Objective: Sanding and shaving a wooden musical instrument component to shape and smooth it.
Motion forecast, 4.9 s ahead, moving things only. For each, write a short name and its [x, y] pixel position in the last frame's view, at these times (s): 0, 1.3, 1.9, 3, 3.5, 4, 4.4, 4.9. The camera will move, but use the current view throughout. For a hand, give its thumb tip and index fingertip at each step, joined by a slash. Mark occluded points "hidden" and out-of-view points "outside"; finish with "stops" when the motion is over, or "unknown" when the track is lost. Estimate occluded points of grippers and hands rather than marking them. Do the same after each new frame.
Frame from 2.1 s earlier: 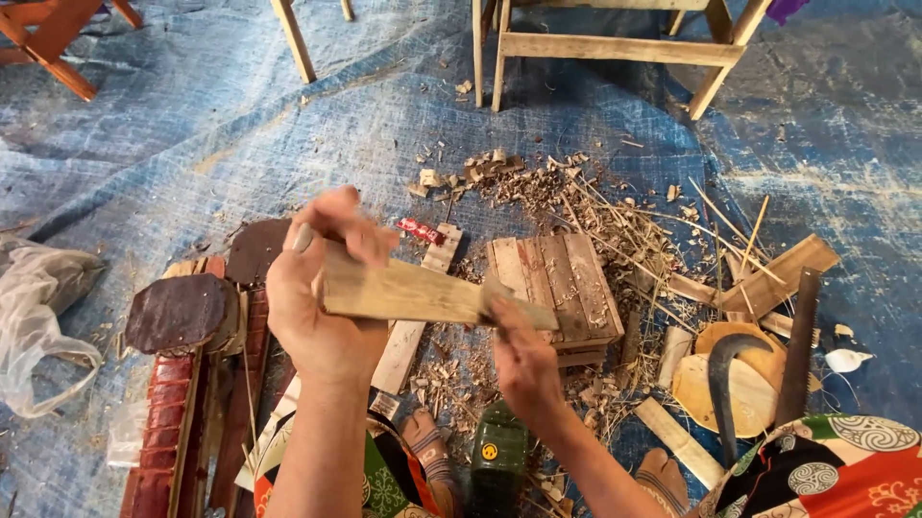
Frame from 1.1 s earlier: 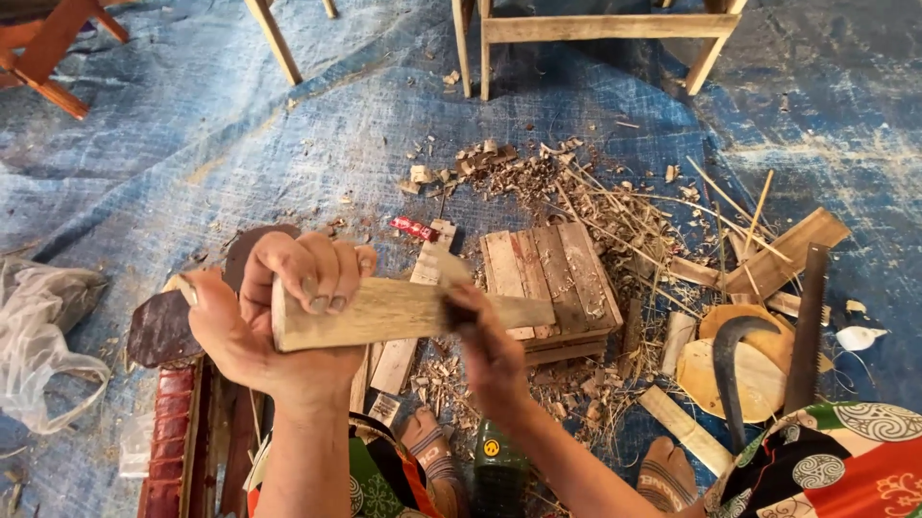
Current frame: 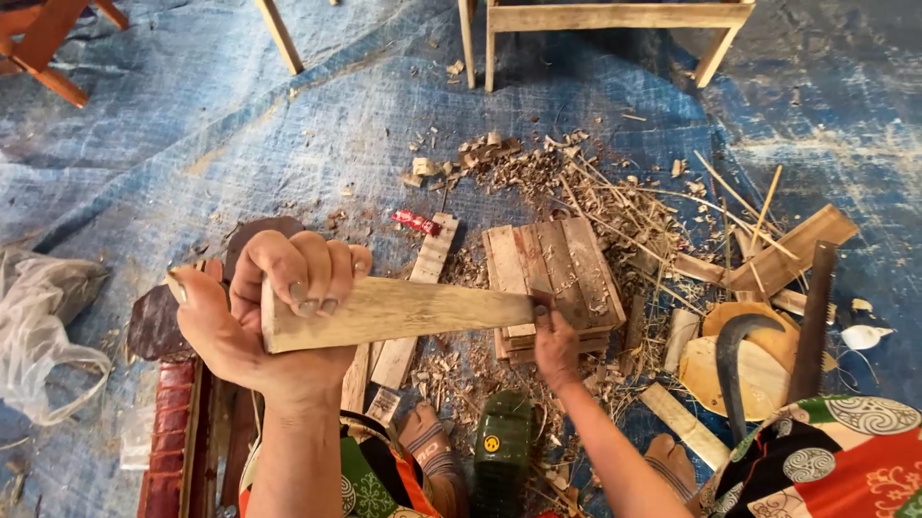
smooth pale wooden slat: [418, 311] [431, 319] [423, 322] [432, 314] [416, 312] [417, 303] [402, 302] [397, 297]
dark red sandpaper piece: [542, 304] [469, 293] [548, 299] [467, 292] [553, 306] [473, 293] [530, 298] [528, 304]
left hand: [184, 274]/[284, 306] [225, 286]/[335, 323] [225, 284]/[332, 321] [217, 272]/[322, 316] [207, 264]/[291, 295] [187, 257]/[266, 280] [199, 251]/[274, 268] [165, 255]/[250, 262]
right hand: [540, 319]/[530, 308] [471, 318]/[454, 284] [548, 303]/[546, 322] [469, 325]/[462, 286] [549, 308]/[539, 316] [475, 318]/[475, 282] [530, 301]/[526, 325] [526, 311]/[518, 301]

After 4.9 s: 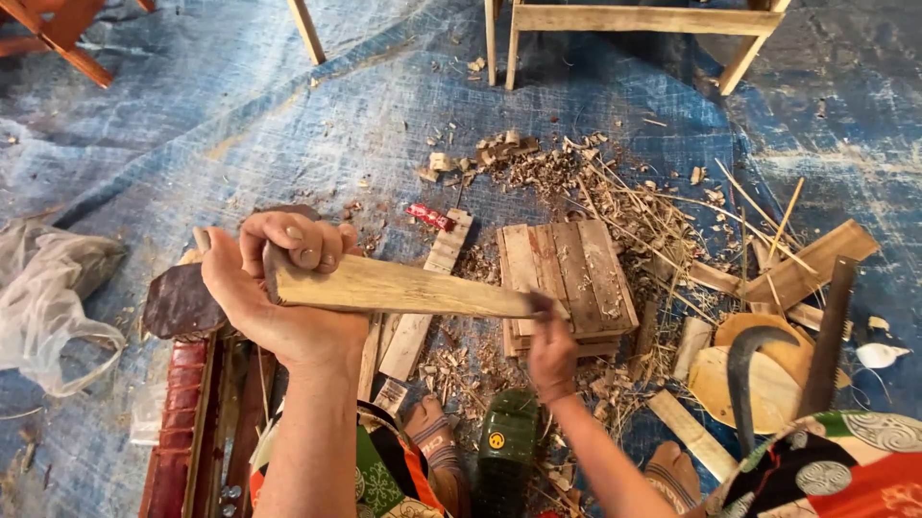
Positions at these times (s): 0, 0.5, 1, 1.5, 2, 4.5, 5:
smooth pale wooden slat: [421, 292] [428, 288] [427, 302] [474, 285] [696, 266] [390, 264] outside
dark red sandpaper piece: [542, 305] [428, 280] [577, 328] [643, 285] [856, 243] hidden hidden
left hand: [202, 242]/[280, 253] [213, 237]/[289, 253] [205, 244]/[293, 270] [201, 238]/[294, 276] [475, 234]/[464, 204] [393, 304]/[389, 265] [370, 475]/[364, 440]
right hand: [539, 312]/[532, 302] [428, 326]/[420, 286] [595, 327]/[586, 326] [656, 287]/[632, 272] [885, 258]/[860, 243] unknown

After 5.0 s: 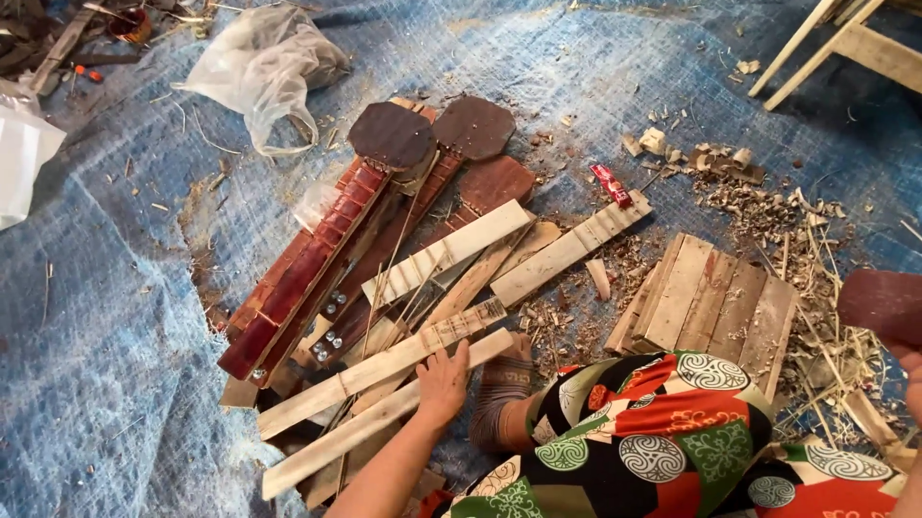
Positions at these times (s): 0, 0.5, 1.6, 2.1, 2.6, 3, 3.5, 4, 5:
smooth pale wooden slat: [389, 413] [415, 406] hidden hidden hidden hidden hidden hidden hidden
dark red sandpaper piece: hidden [899, 316] [803, 341] [841, 372] [788, 369] [798, 372] [811, 380] [823, 389] [812, 377]
pale wooden slat with fret grooves: [383, 368] [396, 372] outside outside outside outside outside outside outside
left hand: [452, 370]/[461, 340] [425, 364]/[414, 341] [685, 148]/[631, 116] [817, 293]/[777, 242] [850, 324]/[810, 260] [844, 328]/[790, 231] outside/[814, 172] [791, 224]/[761, 175] [803, 387]/[771, 257]

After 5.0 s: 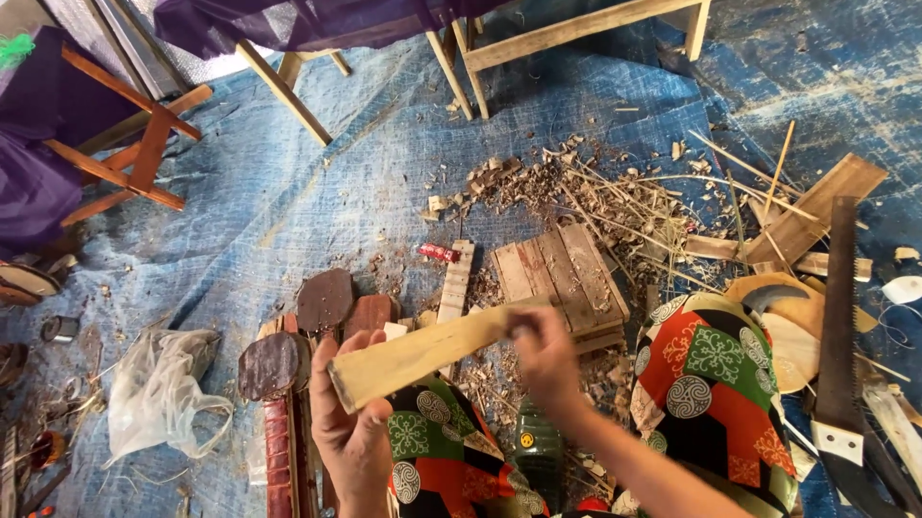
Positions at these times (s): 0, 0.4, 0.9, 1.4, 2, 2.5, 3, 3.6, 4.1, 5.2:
dark red sandpaper piece: [527, 312] [524, 304] [523, 304] [505, 312] [488, 296] [499, 295] [533, 350] [528, 364] [514, 376] hidden
pale wooden slat with fret grooves: [444, 345] [415, 344] [416, 347] [413, 351] [426, 305] [425, 302] [413, 296] [401, 305] [405, 305] [470, 302]
hooked sickle knife: [771, 295] [771, 295] [771, 295] [771, 295] [771, 295] [771, 295] [771, 295] [771, 295] [771, 295] [780, 409]
left hand: [379, 410]/[329, 340] [330, 393]/[277, 351] [337, 400]/[285, 356] [348, 398]/[282, 358] [354, 319]/[291, 290] [356, 311]/[291, 281] [362, 295]/[287, 268] [337, 311]/[267, 286] [360, 307]/[281, 281] [332, 344]/[300, 271]
right hand: [517, 331]/[507, 317] [517, 319]/[502, 301] [529, 321]/[501, 308] [502, 309]/[489, 310] [505, 328]/[482, 301] [512, 322]/[493, 306] [539, 355]/[539, 337] [526, 368]/[529, 349] [513, 375]/[515, 360] [809, 470]/[825, 464]

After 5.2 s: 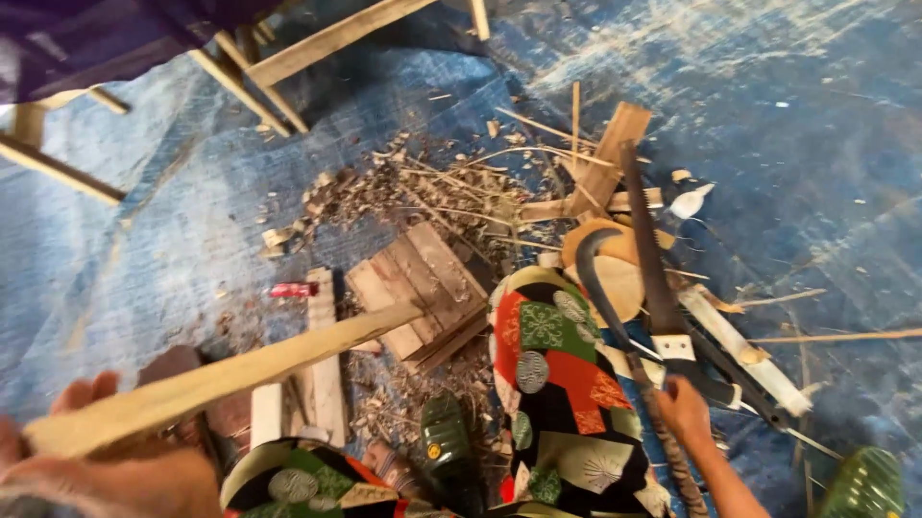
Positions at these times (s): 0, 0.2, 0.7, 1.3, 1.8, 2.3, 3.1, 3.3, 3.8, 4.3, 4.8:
pale wooden slat with fret grooves: [252, 368] [268, 340] [264, 331] [254, 318] [246, 318] [244, 318] [242, 321] [242, 320] [241, 328] [242, 330] [249, 332]
hooked sickle knife: [628, 350] [630, 348] [586, 255] [579, 298] [411, 356] [408, 357] [371, 366] stops
left hand: [27, 489]/outside [38, 388]/[46, 336] [63, 313]/[86, 289] [121, 268]/[136, 268] [100, 270]/[135, 285] [64, 290]/[121, 308] [72, 290]/[123, 312] [69, 290]/[109, 312] [71, 312]/[116, 337] [78, 306]/[121, 337] [78, 317]/[120, 338]
right hand: [657, 393]/[667, 383] [650, 407]/[661, 390] [638, 392]/[645, 377] [593, 396]/[564, 351] [424, 414]/[440, 400] [430, 410]/[432, 396] [405, 437]/[414, 418] [398, 434]/[410, 415] [401, 442]/[406, 423] [403, 446]/[407, 427] [401, 442]/[415, 422]

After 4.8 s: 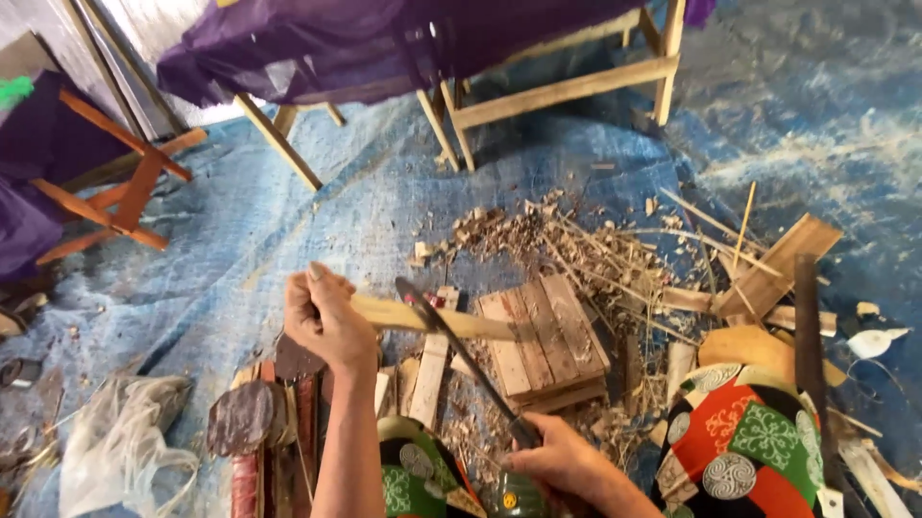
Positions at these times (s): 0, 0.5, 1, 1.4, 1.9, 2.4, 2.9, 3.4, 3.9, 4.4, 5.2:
pale wooden slat with fret grooves: [421, 319] [416, 320] [418, 316] [419, 321] [422, 337] [429, 341] [427, 340] [422, 338] [426, 334] [426, 339] [434, 342]
hooked sickle knife: [483, 380] [499, 383] [479, 384] [483, 386] [513, 390] [492, 417] [517, 406] [514, 399] [497, 397] [507, 392] [521, 403]
left hand: [311, 268]/[331, 294] [317, 272]/[336, 301] [315, 267]/[332, 300] [322, 272]/[339, 304] [337, 294]/[355, 330] [341, 283]/[356, 311] [331, 285]/[348, 315] [327, 286]/[343, 317] [341, 281]/[358, 306] [336, 284]/[353, 309] [346, 288]/[360, 312]
right hand: [504, 466]/[520, 451] [522, 451]/[531, 445] [512, 474]/[516, 460] [513, 474]/[512, 460] [531, 461]/[541, 453] [543, 494]/[533, 490] [530, 479]/[538, 477] [537, 482]/[538, 471] [526, 497]/[524, 478] [528, 478]/[536, 472] [537, 482]/[545, 474]

